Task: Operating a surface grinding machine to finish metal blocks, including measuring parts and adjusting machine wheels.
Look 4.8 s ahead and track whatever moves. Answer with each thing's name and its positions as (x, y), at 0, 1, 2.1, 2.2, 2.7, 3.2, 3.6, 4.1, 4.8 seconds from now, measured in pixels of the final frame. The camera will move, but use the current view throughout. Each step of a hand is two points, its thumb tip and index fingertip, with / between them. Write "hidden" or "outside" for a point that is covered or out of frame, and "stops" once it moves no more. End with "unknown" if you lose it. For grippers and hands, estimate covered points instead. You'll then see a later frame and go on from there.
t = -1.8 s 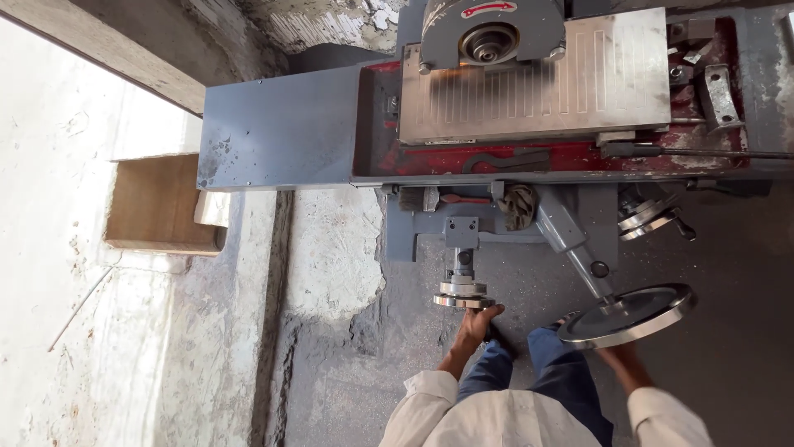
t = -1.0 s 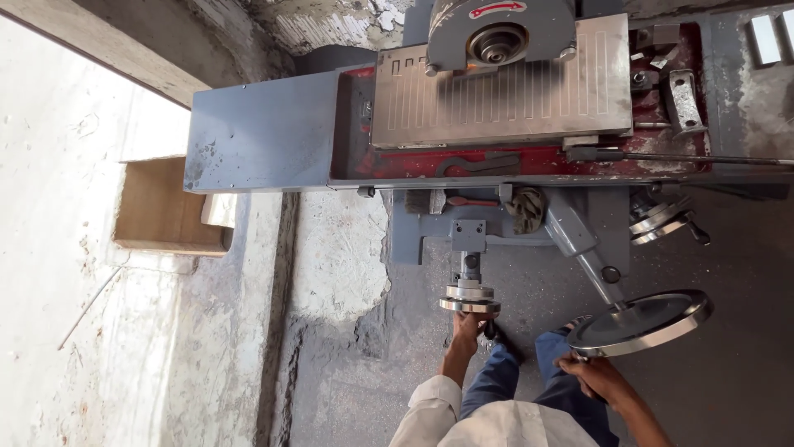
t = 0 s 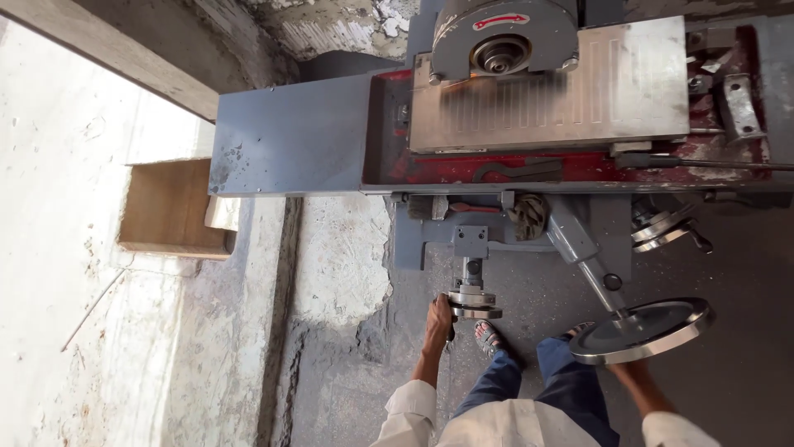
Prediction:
large chrome-rimmed handwheel: (640, 330) (640, 323) (637, 320) (632, 317) (632, 317) (635, 313) (632, 312) (632, 318) (647, 317)
small chrome handwheel with black handle: (471, 309) (473, 304) (472, 299) (469, 297) (468, 298) (470, 294) (468, 293) (468, 298) (478, 296)
left hand: (440, 290)/(450, 306) (452, 300)/(488, 300) (508, 304)/(480, 298) (503, 311)/(491, 299) (500, 309)/(483, 298) (494, 306)/(484, 290) (456, 298)/(440, 289) (443, 283)/(449, 290) (446, 281)/(475, 301)
right hand: (640, 329)/(641, 325) (673, 320)/(679, 312) (561, 349)/(569, 361) (588, 352)/(591, 360) (569, 342)/(578, 353) (626, 339)/(632, 352) (572, 349)/(582, 360) (572, 344)/(583, 343) (573, 349)/(580, 364)

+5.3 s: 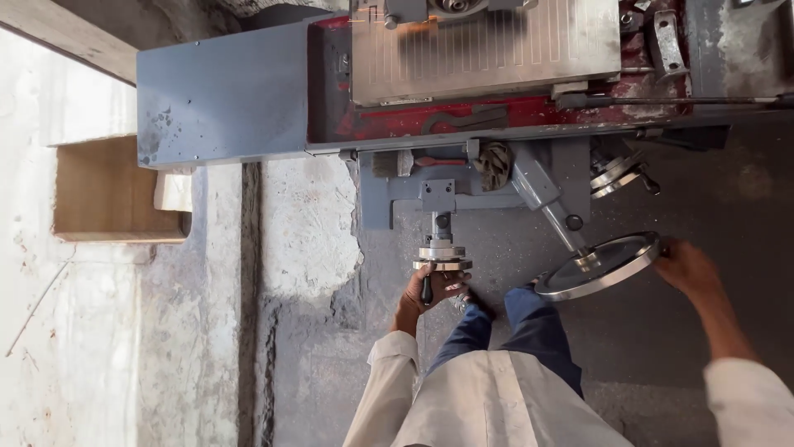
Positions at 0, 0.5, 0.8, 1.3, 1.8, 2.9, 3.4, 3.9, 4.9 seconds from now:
large chrome-rimmed handwheel: (597, 267) (588, 283) (587, 282) (584, 279) (583, 285) (589, 287) stops
small chrome handwheel with black handle: (442, 263) (434, 274) (434, 273) (432, 272) (432, 279) (436, 279) stops
left hand: (429, 264)/(456, 261) (454, 277)/(451, 271) (456, 277)/(452, 271) (467, 283)/(441, 271) (461, 288)/(449, 273) (396, 274)/(406, 276) (401, 269)/(402, 271) (405, 266)/(439, 283) (460, 294)/(456, 292)
right hand: (635, 261)/(642, 270) (544, 298)/(556, 301) (614, 293)/(617, 297) (558, 314)/(571, 329) (528, 319)/(526, 312) (623, 287)/(634, 298) (537, 315)/(546, 326) (543, 328)/(545, 336) (543, 313)/(552, 308)

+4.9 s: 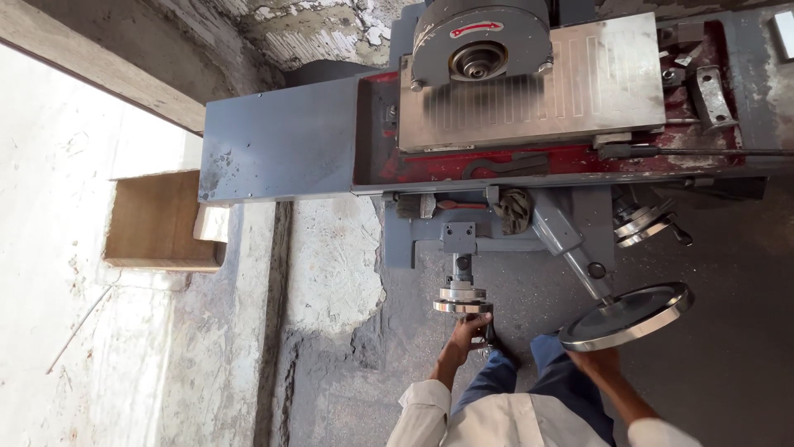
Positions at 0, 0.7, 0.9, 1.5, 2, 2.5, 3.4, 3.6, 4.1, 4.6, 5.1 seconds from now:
left hand: (488, 316)/(484, 314) (463, 304)/(447, 299) (461, 301)/(462, 306) (474, 311)/(468, 326) (503, 298)/(508, 320) (498, 316)/(487, 309) (462, 310)/(461, 315) (475, 314)/(471, 324) (474, 318)/(467, 321) (499, 329)/(493, 333) (489, 312)/(479, 303)
right hand: (576, 338)/(586, 334) (567, 356)/(574, 363) (653, 326)/(661, 331) (597, 328)/(606, 318) (560, 344)/(579, 369) (636, 318)/(645, 309) (572, 346)/(587, 369) (571, 342)/(587, 362) (582, 334)/(593, 331) (636, 313)/(647, 310) (560, 347)/(573, 366)

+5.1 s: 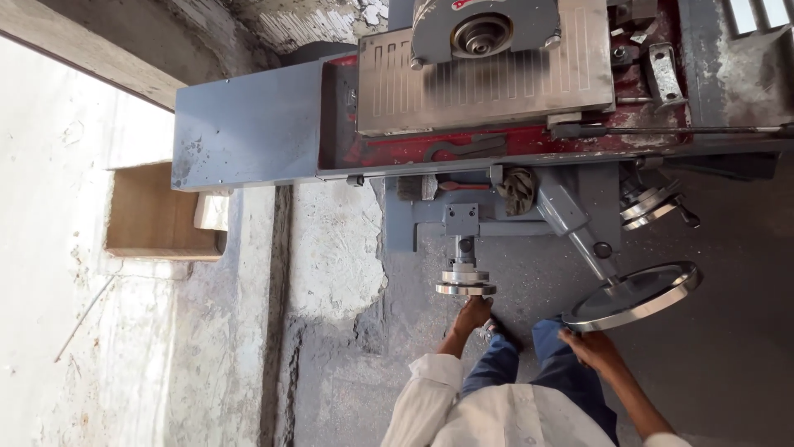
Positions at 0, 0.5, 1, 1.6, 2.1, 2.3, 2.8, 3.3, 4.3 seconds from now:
left hand: (493, 299)/(483, 291) (482, 279)/(486, 291) (451, 294)/(423, 289) (450, 301)/(430, 289) (474, 304)/(449, 289) (486, 310)/(472, 292) (484, 281)/(484, 289) (457, 284)/(486, 292) (462, 305)/(450, 288)
right hand: (565, 333)/(578, 352) (578, 319)/(587, 318) (672, 297)/(678, 301) (610, 330)/(610, 332) (566, 334)/(569, 336) (606, 304)/(614, 298) (560, 331)/(574, 351) (632, 295)/(644, 288) (566, 326)/(580, 346)

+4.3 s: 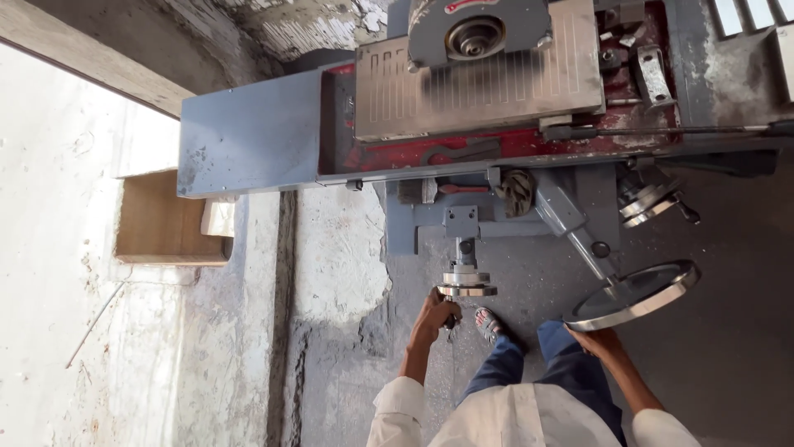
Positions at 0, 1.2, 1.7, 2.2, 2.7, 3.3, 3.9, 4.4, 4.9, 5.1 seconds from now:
large chrome-rimmed handwheel: (631, 296) (625, 304) (620, 307) (627, 305) (632, 304) (632, 302) (634, 311) stops
left hand: (458, 305)/(447, 288) (500, 308)/(454, 297) (462, 289)/(477, 293) (441, 292)/(482, 297) (450, 294)/(492, 303) (468, 309)/(428, 289) (451, 310)/(430, 302) (514, 293)/(471, 291) (488, 296)/(488, 301) (459, 294)/(494, 306)
right hand: (561, 326)/(575, 345) (604, 339)/(610, 350) (642, 324)/(651, 332) (567, 329)/(573, 323) (576, 346)/(579, 348) (647, 298)/(653, 296) (682, 308)/(688, 313) (572, 346)/(584, 358) (585, 336)/(595, 330) (600, 353)/(611, 350)

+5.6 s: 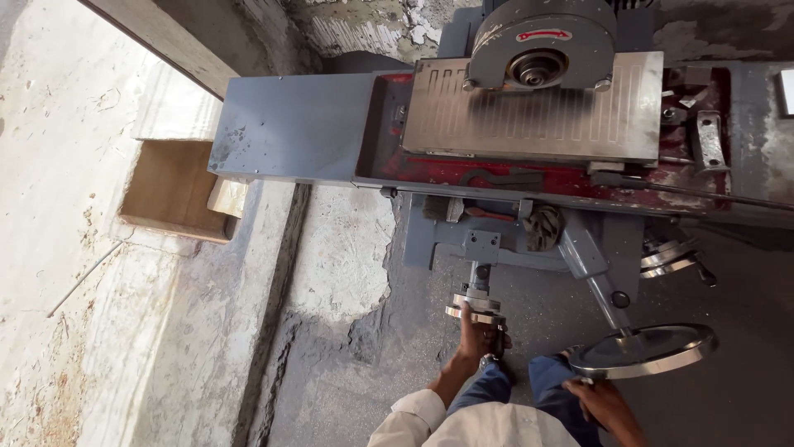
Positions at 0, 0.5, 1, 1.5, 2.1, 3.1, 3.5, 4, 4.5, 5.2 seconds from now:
left hand: (460, 303)/(500, 323) (480, 325)/(435, 300) (452, 315)/(449, 308) (487, 330)/(447, 305) (506, 314)/(460, 309) (432, 301)/(448, 305) (457, 326)/(440, 300) (472, 333)/(436, 311) (515, 313)/(499, 324) (444, 306)/(449, 324)
right hand: (574, 381)/(584, 382) (680, 347)/(688, 348) (598, 353)/(608, 350) (571, 370)/(573, 376) (592, 356)/(602, 346) (587, 376)/(592, 383) (588, 371)/(600, 374) (685, 346)/(690, 346) (587, 382)/(591, 378) (585, 365)/(597, 366)

